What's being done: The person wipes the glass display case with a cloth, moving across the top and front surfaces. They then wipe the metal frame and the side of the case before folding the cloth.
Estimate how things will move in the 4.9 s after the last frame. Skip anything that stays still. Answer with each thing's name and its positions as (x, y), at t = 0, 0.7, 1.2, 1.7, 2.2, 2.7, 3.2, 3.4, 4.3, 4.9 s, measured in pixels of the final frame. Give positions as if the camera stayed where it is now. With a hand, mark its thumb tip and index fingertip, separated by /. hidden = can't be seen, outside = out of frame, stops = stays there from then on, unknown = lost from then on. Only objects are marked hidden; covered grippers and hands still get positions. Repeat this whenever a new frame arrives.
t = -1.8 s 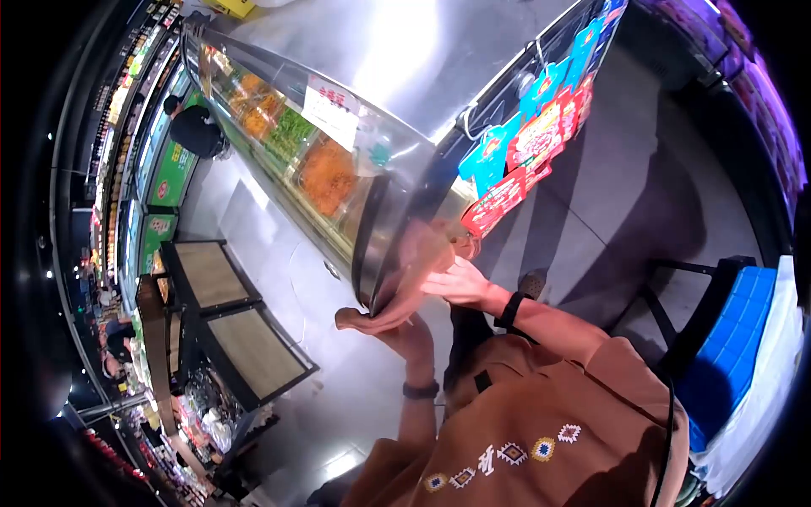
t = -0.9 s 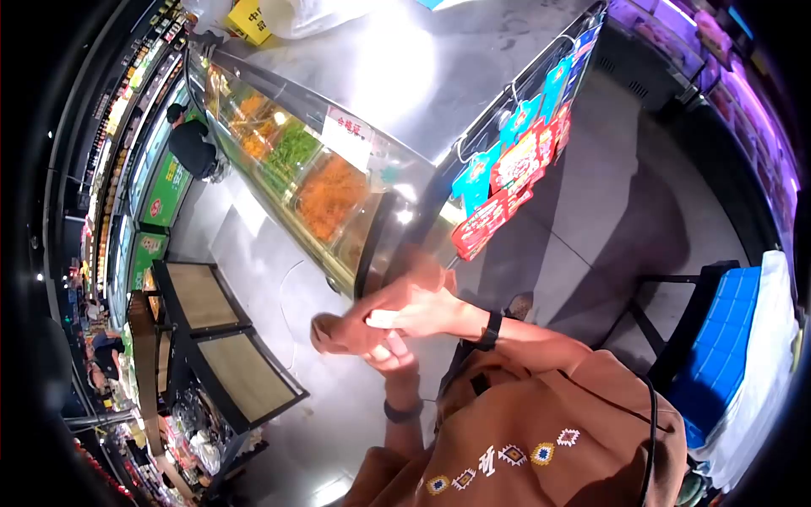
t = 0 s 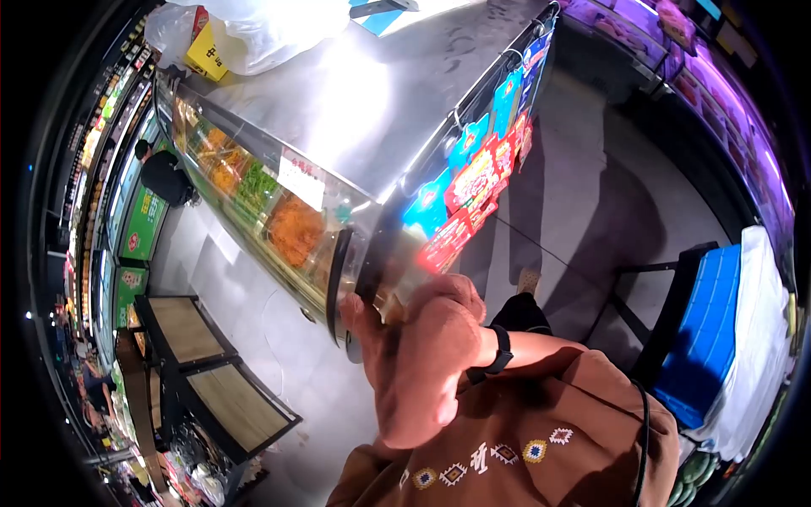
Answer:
brown cleaning cloth: (418, 355) (603, 130) (560, 30) (556, 49) (556, 57) (553, 49) (550, 18) (544, 40) (536, 74) (534, 14)
left hand: (438, 358)/(411, 327) (625, 137)/(616, 108) (585, 56)/(564, 37) (582, 70)/(570, 51) (576, 70)/(564, 59) (571, 67)/(556, 59) (573, 31)/(545, 37) (556, 49)/(539, 45) (557, 89)/(548, 90) (554, 28)/(547, 20)
right hand: (403, 374)/(383, 376) (586, 158)/(588, 136) (555, 55)/(556, 27) (550, 72)/(545, 49) (557, 62)/(547, 49) (566, 54)/(552, 43) (566, 26)/(558, 17) (565, 51)/(564, 44) (562, 71)/(558, 80) (542, 20)/(529, 7)

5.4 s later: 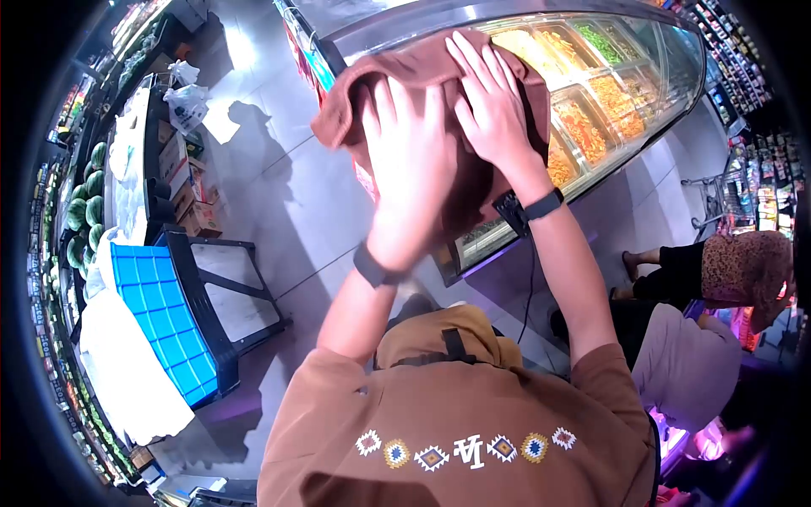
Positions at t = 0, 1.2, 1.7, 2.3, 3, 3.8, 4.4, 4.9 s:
brown cleaning cloth: (437, 108) (505, 186) (523, 76) (513, 177) (518, 199) (638, 64) (633, 72) (604, 68)
left hand: (440, 129)/(434, 81) (513, 215)/(489, 202) (519, 71)/(489, 44) (514, 210)/(510, 191) (513, 224)/(514, 209) (646, 86)/(645, 59) (640, 90)/(637, 64) (611, 92)/(603, 59)
right hand: (461, 99)/(455, 52) (520, 188)/(497, 174) (528, 53)/(516, 13) (534, 181)/(526, 155) (537, 204)/(530, 188) (647, 73)/(647, 47) (646, 72)/(646, 54) (615, 71)/(614, 43)

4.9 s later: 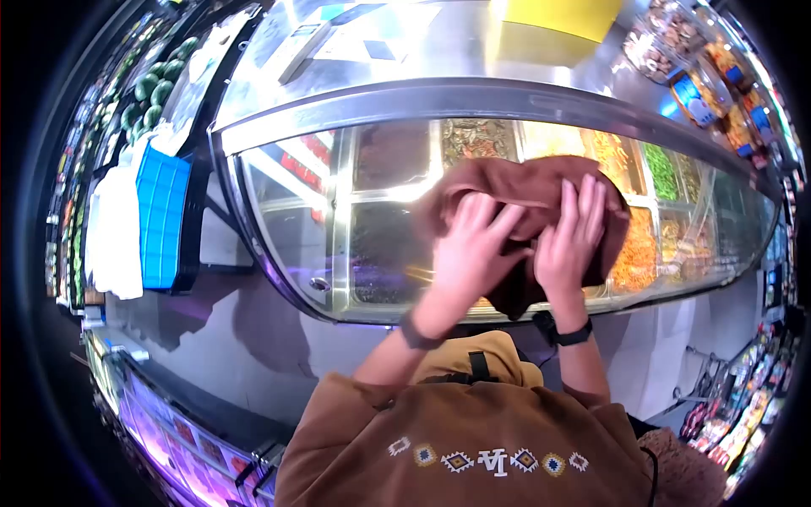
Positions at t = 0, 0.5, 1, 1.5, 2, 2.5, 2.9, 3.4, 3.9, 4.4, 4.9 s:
brown cleaning cloth: (526, 213) (427, 193) (550, 201) (641, 210) (574, 222) (542, 267) (559, 293) (669, 232) (607, 296) (584, 302) (696, 272)
left hand: (519, 248)/(522, 201) (406, 221)/(363, 170) (516, 227)/(500, 171) (627, 242)/(632, 198) (570, 260)/(546, 220) (514, 296)/(495, 267) (527, 310)/(527, 289) (650, 238)/(650, 217) (580, 313)/(573, 296) (564, 315)/(551, 299) (697, 276)/(698, 261)
right hand: (554, 221)/(570, 181) (418, 194)/(425, 140) (557, 205)/(573, 159) (651, 219)/(665, 186) (590, 230)/(602, 191) (545, 279)/(545, 251) (573, 306)/(563, 292) (678, 235)/(686, 208) (629, 303)/(623, 290) (587, 310)/(575, 296) (692, 288)/(703, 280)

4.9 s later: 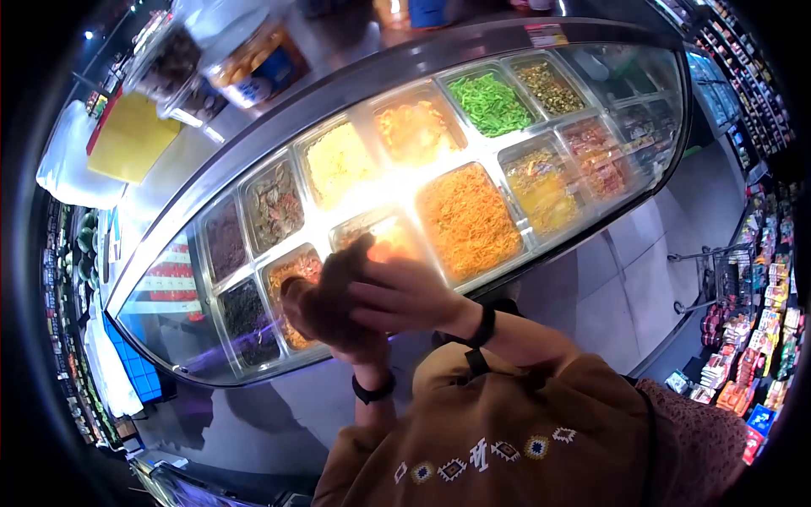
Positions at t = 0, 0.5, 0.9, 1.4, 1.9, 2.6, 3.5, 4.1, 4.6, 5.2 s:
brown cleaning cloth: (336, 294) (530, 214) (509, 194) (543, 104) (541, 99) (516, 141) (642, 82) (587, 137) (571, 165) (634, 128)
left hand: (359, 292)/(337, 274) (537, 235)/(522, 205) (510, 217)/(481, 186) (562, 118)/(533, 86) (559, 125)/(540, 92) (519, 174)/(482, 140) (658, 100)/(649, 69) (594, 162)/(573, 143) (557, 200)/(523, 178) (635, 155)/(618, 133)
right hand: (373, 305)/(350, 300) (552, 219)/(546, 204) (537, 200)/(521, 171) (572, 106)/(559, 83) (566, 112)/(563, 82) (536, 159)/(525, 137) (657, 92)/(652, 75) (593, 156)/(589, 138) (578, 186)/(567, 162) (644, 143)/(639, 135)

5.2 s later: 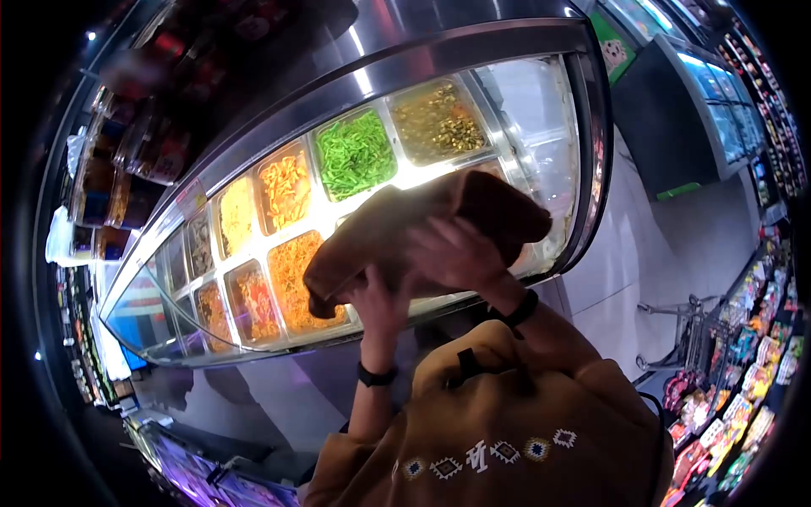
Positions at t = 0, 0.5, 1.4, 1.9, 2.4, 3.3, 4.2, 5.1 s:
brown cleaning cloth: (418, 231) (460, 230) (409, 292) (455, 275) (551, 238) (596, 159) (588, 203) (598, 154)
left hand: (413, 271)/(367, 248) (461, 261)/(433, 239) (387, 316)/(366, 303) (448, 300)/(420, 278) (586, 267)/(569, 238) (631, 192)/(616, 160) (617, 231)/(607, 209) (621, 168)/(610, 153)
right hand: (417, 260)/(412, 247) (474, 245)/(464, 235) (399, 315)/(384, 304) (456, 287)/(443, 275) (578, 262)/(572, 246) (608, 180)/(612, 148) (597, 225)/(590, 191) (606, 141)/(605, 136)

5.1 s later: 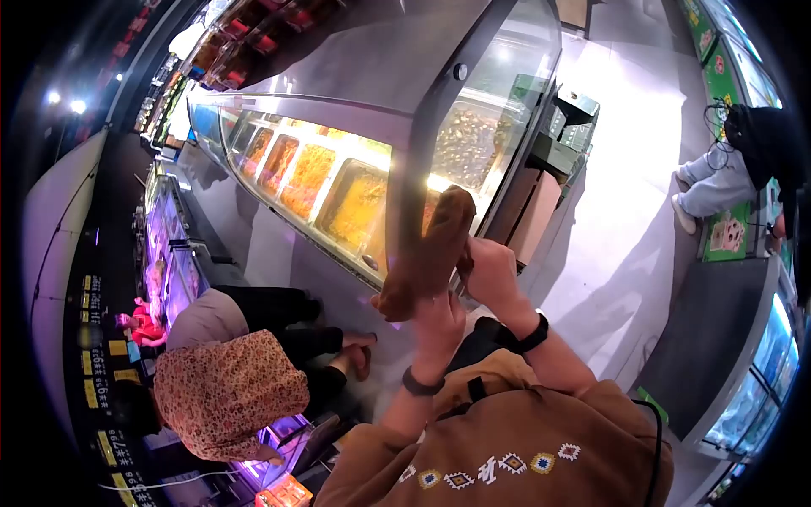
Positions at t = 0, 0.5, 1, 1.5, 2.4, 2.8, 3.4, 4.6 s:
brown cleaning cloth: (428, 253) (449, 210) (460, 209) (500, 129) (476, 142) (467, 184) outside (487, 171)
left hand: (452, 288)/(446, 265) (456, 270)/(459, 236) (477, 279)/(454, 244) (509, 157)/(488, 144) (477, 188)/(431, 195) (465, 208)/(425, 205) outside (492, 165)/(450, 172)
right hand: (463, 255)/(465, 251) (430, 215)/(433, 176) (411, 222)/(406, 188) (498, 131)/(494, 106) (469, 159)/(443, 138) (468, 199)/(441, 183) outside (503, 175)/(471, 162)

